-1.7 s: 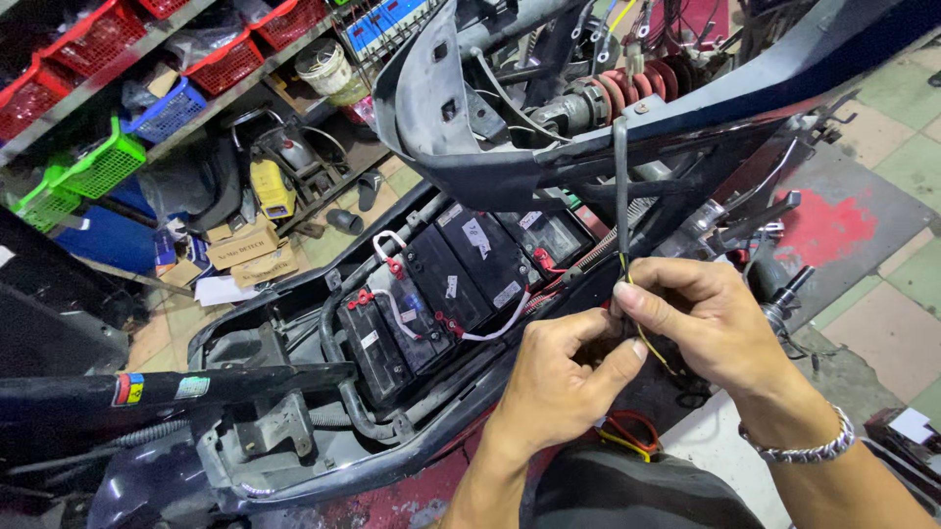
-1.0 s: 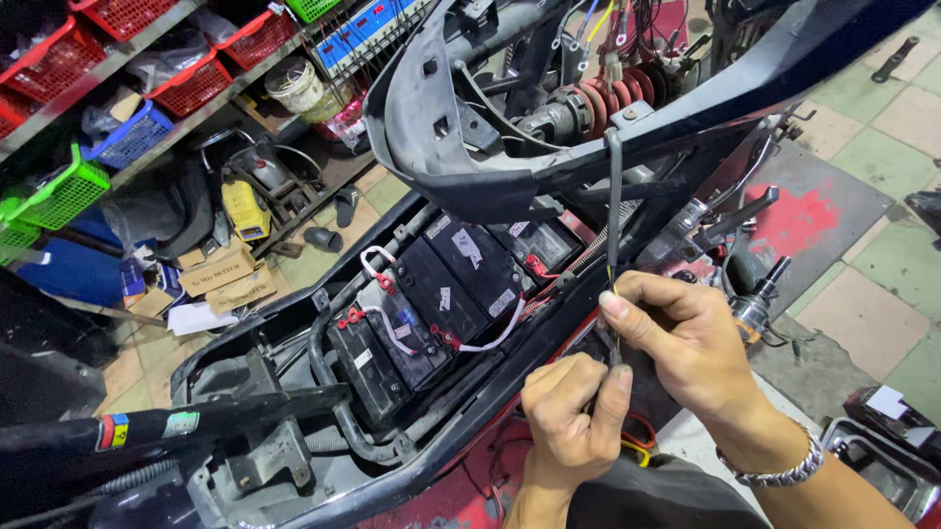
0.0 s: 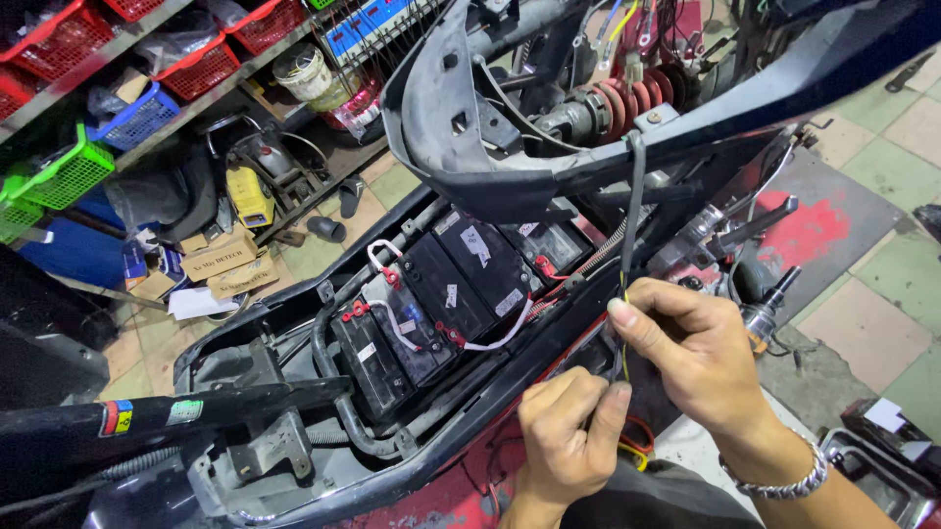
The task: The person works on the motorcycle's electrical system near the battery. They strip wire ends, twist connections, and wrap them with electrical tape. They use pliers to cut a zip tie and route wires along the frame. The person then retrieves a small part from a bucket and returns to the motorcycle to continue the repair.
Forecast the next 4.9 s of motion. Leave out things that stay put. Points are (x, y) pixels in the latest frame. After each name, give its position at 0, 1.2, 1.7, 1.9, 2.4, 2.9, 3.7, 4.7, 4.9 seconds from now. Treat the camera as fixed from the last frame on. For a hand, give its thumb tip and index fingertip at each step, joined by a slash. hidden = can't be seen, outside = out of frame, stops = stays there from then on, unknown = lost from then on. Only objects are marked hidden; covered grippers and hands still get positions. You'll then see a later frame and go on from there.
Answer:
gray-sheathed cable with yellow and black wires: (623, 279) (640, 263) (612, 270) (632, 270) (639, 275) (638, 275) (627, 267) stops
left hand: (624, 383)/(604, 408) (587, 396)/(581, 376) (597, 369)/(599, 349) (594, 355)/(582, 343) (589, 353)/(577, 342) (592, 358)/(584, 346) (592, 360)/(580, 350) (572, 353)/(566, 336) (567, 347)/(562, 325)
right hand: (618, 313)/(620, 331) (626, 335)/(622, 303) (615, 345)/(607, 308) (613, 339)/(613, 314) (613, 333)/(645, 274) (621, 355)/(610, 334) (612, 345)/(607, 345) (601, 340)/(589, 335) (594, 339)/(585, 330)

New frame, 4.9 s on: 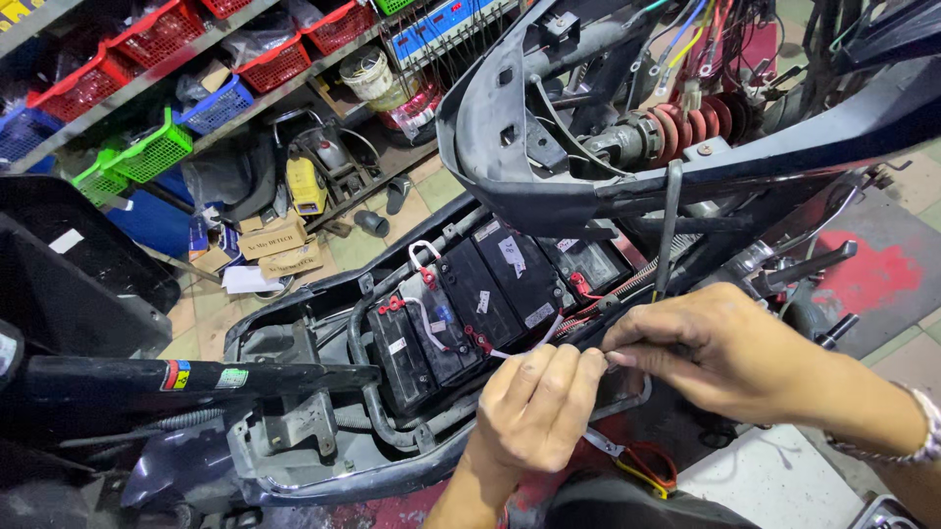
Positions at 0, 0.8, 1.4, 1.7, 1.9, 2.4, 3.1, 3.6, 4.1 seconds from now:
gray-sheathed cable with yellow and black wires: (657, 292) (632, 289) (624, 294) (631, 296) (632, 289) (676, 314) (662, 276) (665, 282) (666, 292)
left hand: (593, 367)/(590, 344) (557, 347)/(565, 379) (503, 356)/(518, 368) (565, 385)/(539, 364) (594, 372)/(582, 364) (577, 423)/(577, 457) (692, 390)/(723, 412) (670, 384)/(660, 408) (596, 427)/(557, 381)
right hand: (621, 363)/(612, 353) (613, 366)/(578, 295) (604, 369)/(571, 299) (613, 372)/(578, 307) (619, 369)/(581, 307) (640, 329)/(616, 319) (661, 297)/(641, 301) (668, 292)/(642, 297) (659, 301)/(640, 307)

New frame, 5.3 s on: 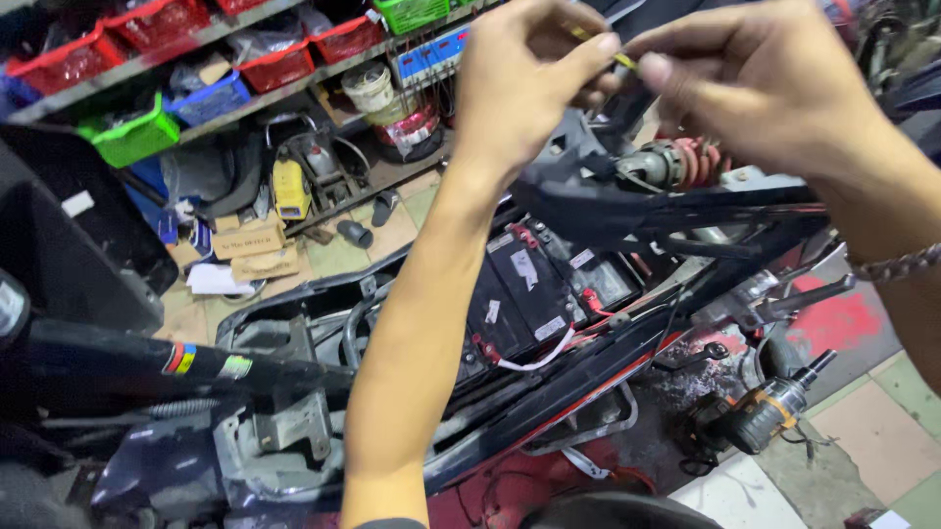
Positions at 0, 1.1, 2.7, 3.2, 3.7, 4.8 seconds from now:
gray-sheathed cable with yellow and black wires: (629, 63) (553, 302) (464, 293) (532, 254) (591, 319) (654, 112)
left hand: (608, 39)/(603, 36) (527, 314)/(512, 298) (512, 239)/(469, 199) (564, 268)/(513, 225) (635, 312)/(615, 294) (680, 173)/(669, 142)
right hand: (650, 76)/(635, 67) (667, 325)/(661, 240) (715, 420)/(704, 403) unknown

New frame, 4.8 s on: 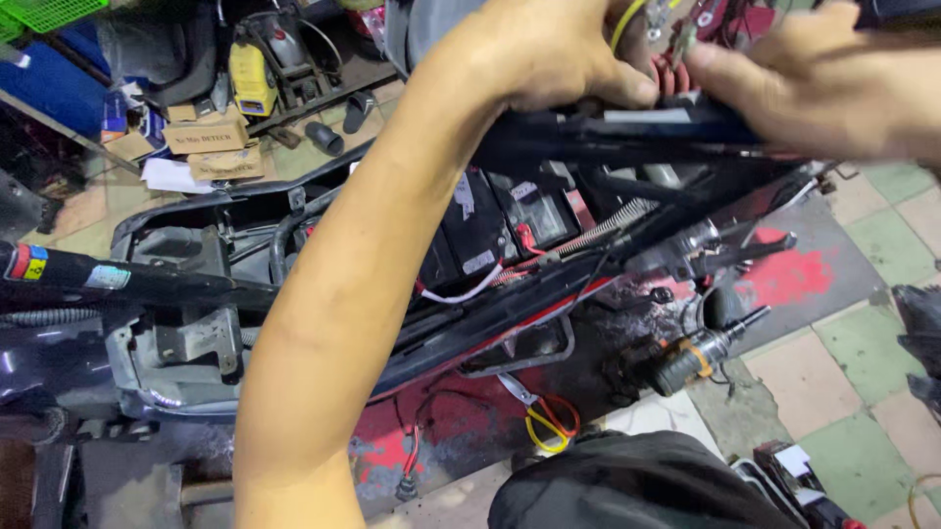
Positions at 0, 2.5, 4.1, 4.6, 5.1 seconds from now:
gray-sheathed cable with yellow and black wires: (625, 23) outside hidden (494, 89) (516, 67)
left hand: (643, 103)/(638, 64) (743, 10)/(758, 1) (565, 112)/(560, 109) unknown
right hand: (693, 63)/(745, 119) (718, 21)/outside (603, 162)/(591, 131) (621, 164)/(621, 148) (623, 171)/(627, 173)

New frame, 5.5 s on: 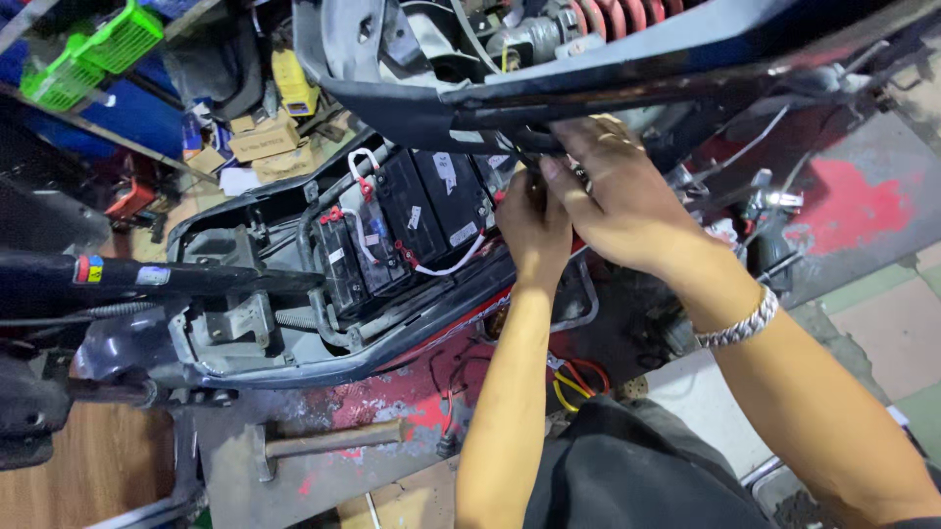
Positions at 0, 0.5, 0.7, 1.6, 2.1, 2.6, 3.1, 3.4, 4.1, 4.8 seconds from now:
gray-sheathed cable with yellow and black wires: (507, 62) (570, 148) (602, 164) (623, 162) (584, 164) (475, 204) hidden hidden hidden hidden
left hand: (551, 170)/(551, 168) (571, 173)/(572, 166) (599, 160)/(609, 147) (573, 170)/(575, 169) (531, 182)/(528, 176) (457, 223)/(452, 222) (379, 204)/(370, 201) (332, 167)/(320, 148) (308, 143)/(316, 119) (378, 132)/(398, 160)
right hand: (556, 169)/(568, 119) (593, 205)/(590, 174) (644, 216)/(643, 191) (684, 141)/(677, 126) (645, 131)/(657, 115) (538, 176)/(540, 166) (489, 149)/(484, 173) (463, 148)/(461, 154) (495, 155)/(497, 152) (562, 123)/(576, 114)

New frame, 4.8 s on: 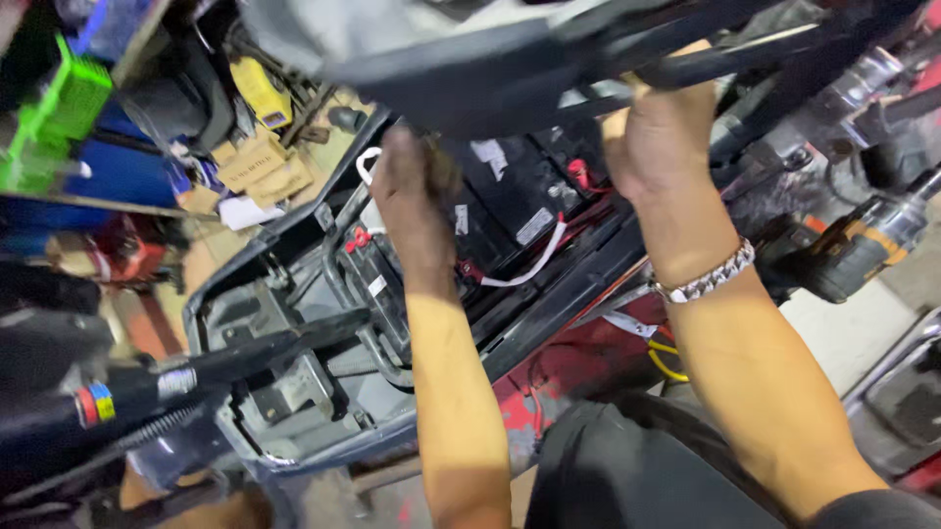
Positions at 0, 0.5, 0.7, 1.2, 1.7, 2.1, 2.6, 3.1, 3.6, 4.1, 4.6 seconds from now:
gray-sheathed cable with yellow and black wires: hidden hidden hidden hidden hidden hidden hidden hidden (418, 57) (452, 59) (486, 62)
left hand: (389, 121)/(420, 149) (506, 93)/(484, 104) (486, 100)/(484, 119) (499, 226)/(507, 230) (553, 225)/(552, 234) (503, 68)/(480, 44) (399, 67)/(393, 30) (416, 81)/(409, 64) (440, 52)/(444, 38) (466, 35)/(468, 12) (476, 109)/(473, 99)
right hand: (620, 44)/(636, 26) (553, 105)/(525, 83) (530, 168)/(507, 158) (634, 162)/(624, 132) outside outside outside outside outside outside (736, 219)/(697, 200)

